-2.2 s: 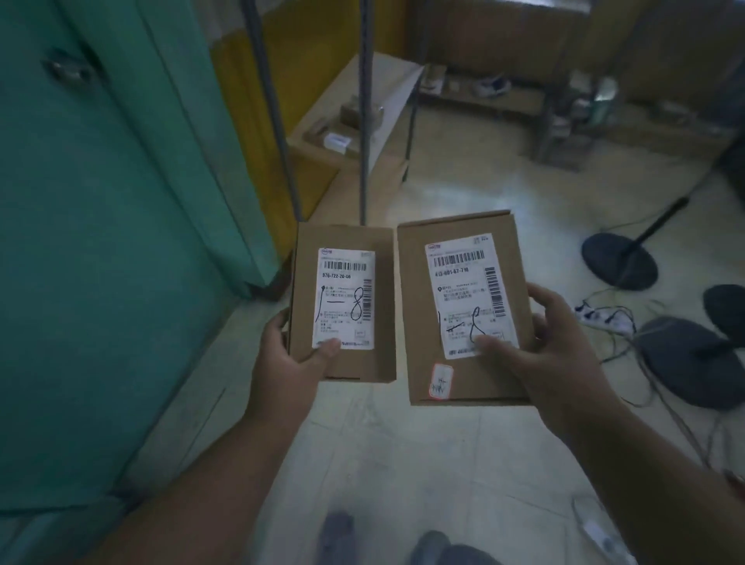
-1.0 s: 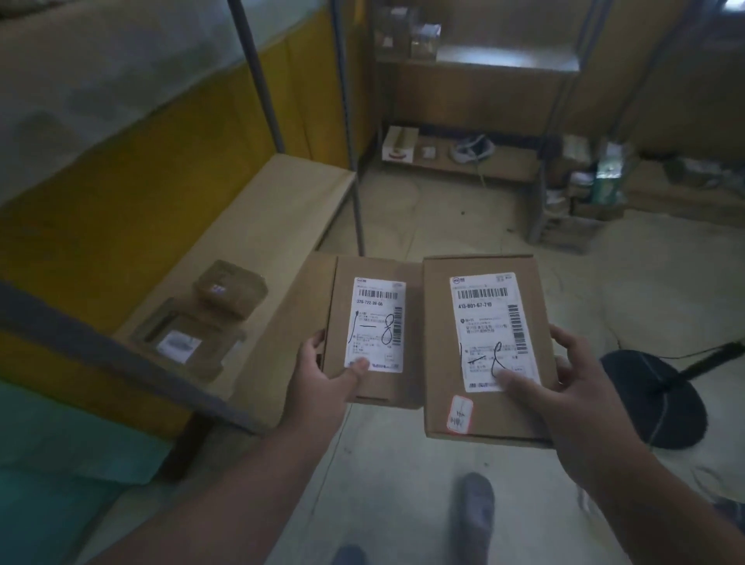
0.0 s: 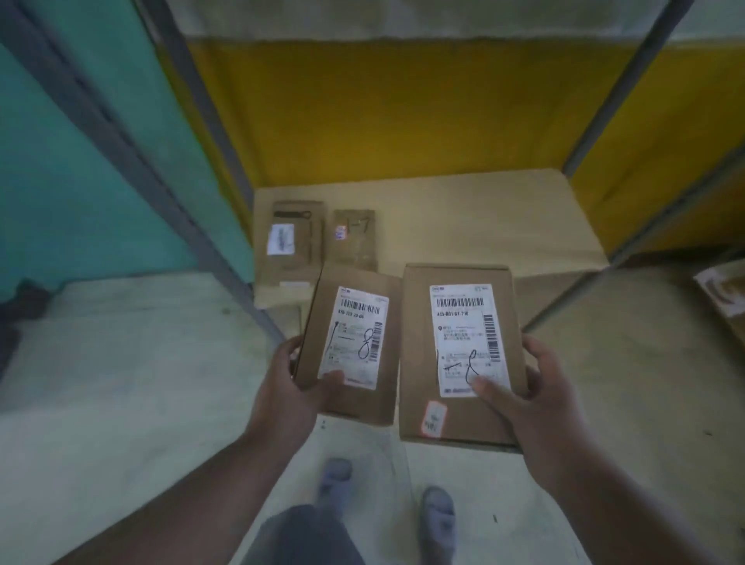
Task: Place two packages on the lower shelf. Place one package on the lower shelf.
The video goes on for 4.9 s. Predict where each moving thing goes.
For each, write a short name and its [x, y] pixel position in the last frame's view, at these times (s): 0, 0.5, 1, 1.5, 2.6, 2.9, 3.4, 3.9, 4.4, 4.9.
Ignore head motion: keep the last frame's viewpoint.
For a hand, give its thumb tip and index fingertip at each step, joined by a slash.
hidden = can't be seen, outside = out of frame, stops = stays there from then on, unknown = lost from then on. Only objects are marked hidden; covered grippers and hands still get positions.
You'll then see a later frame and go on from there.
narrow flat cardboard box marked 1-8: [353, 344] [315, 394] [334, 409] [331, 332] [329, 323] stops
flat cardboard box marked 1-8 with small red-edged sticker: [462, 353] [398, 367] [387, 396] [380, 333] [370, 319] stops
left hand: [342, 374]/[312, 339] [315, 425]/[275, 407] [326, 421]/[306, 407] [327, 346]/[313, 334] [347, 382]/[336, 369] [319, 429]/[305, 414] outside outside outside outside
right hand: [473, 387]/[499, 340] [414, 391]/[418, 346] [392, 403]/[397, 385] [386, 339]/[392, 329] [372, 351]/[373, 332] [328, 396]/[324, 373] outside outside outside outside

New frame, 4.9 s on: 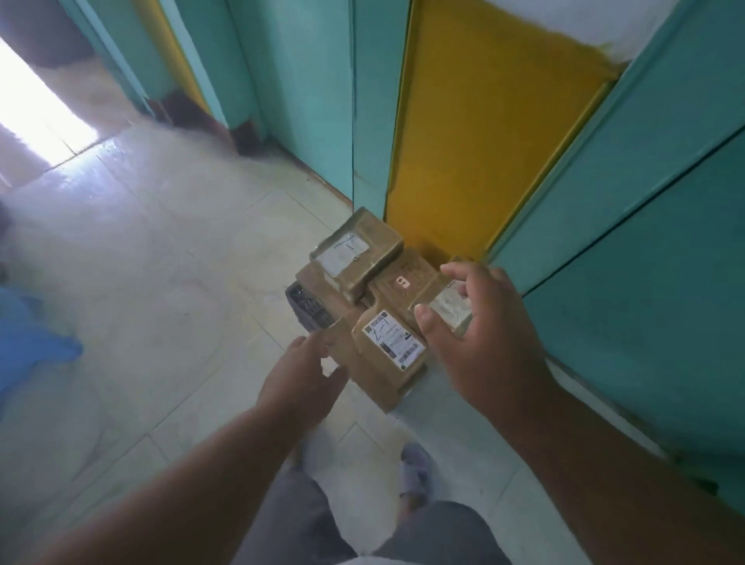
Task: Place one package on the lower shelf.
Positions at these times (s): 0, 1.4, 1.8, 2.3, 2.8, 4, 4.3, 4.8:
cardboard box with white label marked 1-7: [391, 343] [383, 340] [379, 334] [470, 343] outside hidden hidden hidden
left hand: [350, 360]/[339, 336] [365, 329]/[371, 324] [334, 327]/[335, 332] [391, 349]/[428, 333] outside unknown
right hand: [421, 308]/[443, 272] [400, 357]/[413, 355] [416, 321]/[432, 309] [531, 318]/[626, 314] unknown

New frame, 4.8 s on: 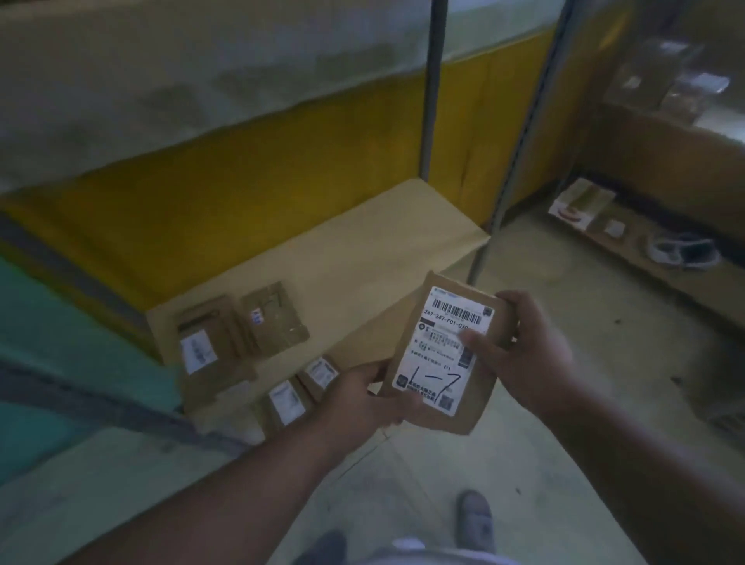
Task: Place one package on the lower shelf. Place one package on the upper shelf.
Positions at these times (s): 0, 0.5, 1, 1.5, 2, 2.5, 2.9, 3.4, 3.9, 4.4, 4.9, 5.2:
cardboard box with white label marked 1-7: [446, 352] [365, 295] [326, 273] [316, 277] stops
left hand: [422, 394]/[419, 378] [384, 327]/[354, 326] [350, 291]/[346, 298] [337, 302]/[327, 309] [304, 531]/[262, 547] outside unknown
right hand: [463, 333]/[490, 302] [375, 273]/[376, 235] [337, 260]/[321, 219] [339, 266]/[320, 239] [254, 493]/[198, 450] unknown

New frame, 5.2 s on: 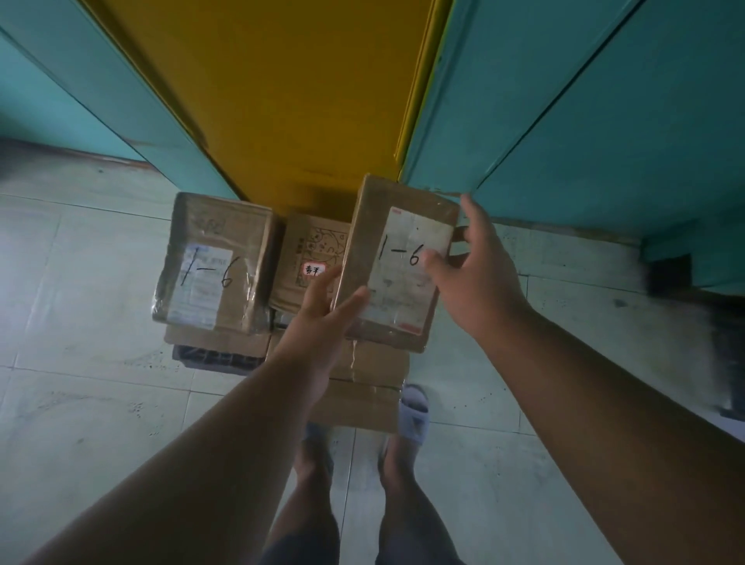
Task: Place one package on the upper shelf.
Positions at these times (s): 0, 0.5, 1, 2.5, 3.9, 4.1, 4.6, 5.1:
taped cardboard box marked 1-6 with red-trimmed label: [396, 264] [488, 359] hidden hidden hidden hidden hidden hidden
left hand: [370, 292]/[356, 270] outside/[407, 392] unknown
right hand: [424, 249]/[466, 190] [693, 424]/outside unknown

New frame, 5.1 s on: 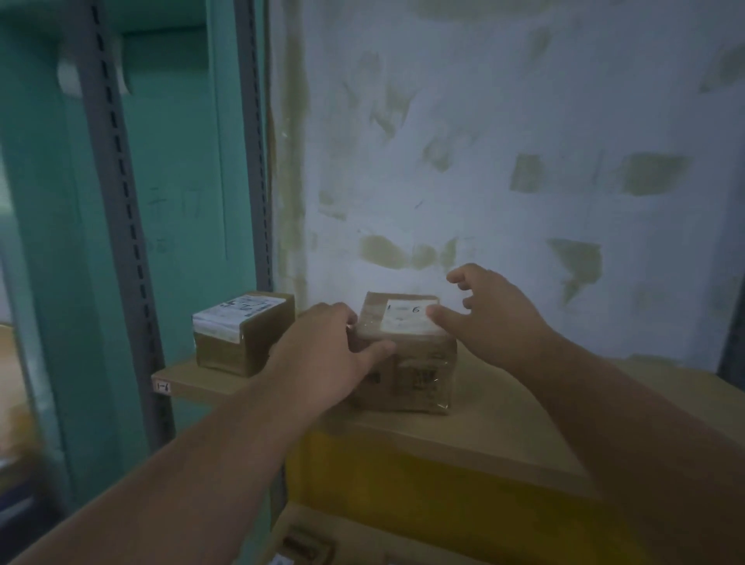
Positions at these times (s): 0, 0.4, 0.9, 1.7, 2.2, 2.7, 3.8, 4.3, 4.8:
taped cardboard box marked 1-6 with red-trimmed label: [405, 347] [442, 350] stops
left hand: [394, 339]/[363, 320] [155, 424]/[145, 388] outside outside outside outside outside outside outside
right hand: [427, 306]/[447, 277] [108, 340]/[155, 279] outside outside outside outside outside outside outside

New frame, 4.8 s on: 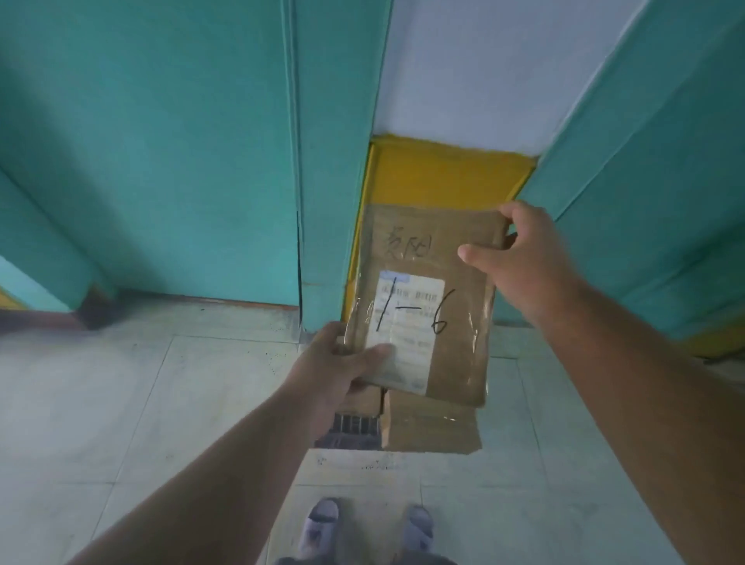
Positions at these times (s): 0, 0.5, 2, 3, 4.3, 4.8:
large taped cardboard box marked 1-6 with handwritten characters: [425, 303] outside hidden hidden outside outside
left hand: [391, 352]/[372, 334] outside/[721, 213] unknown
right hand: [459, 247]/[488, 214] outside unknown

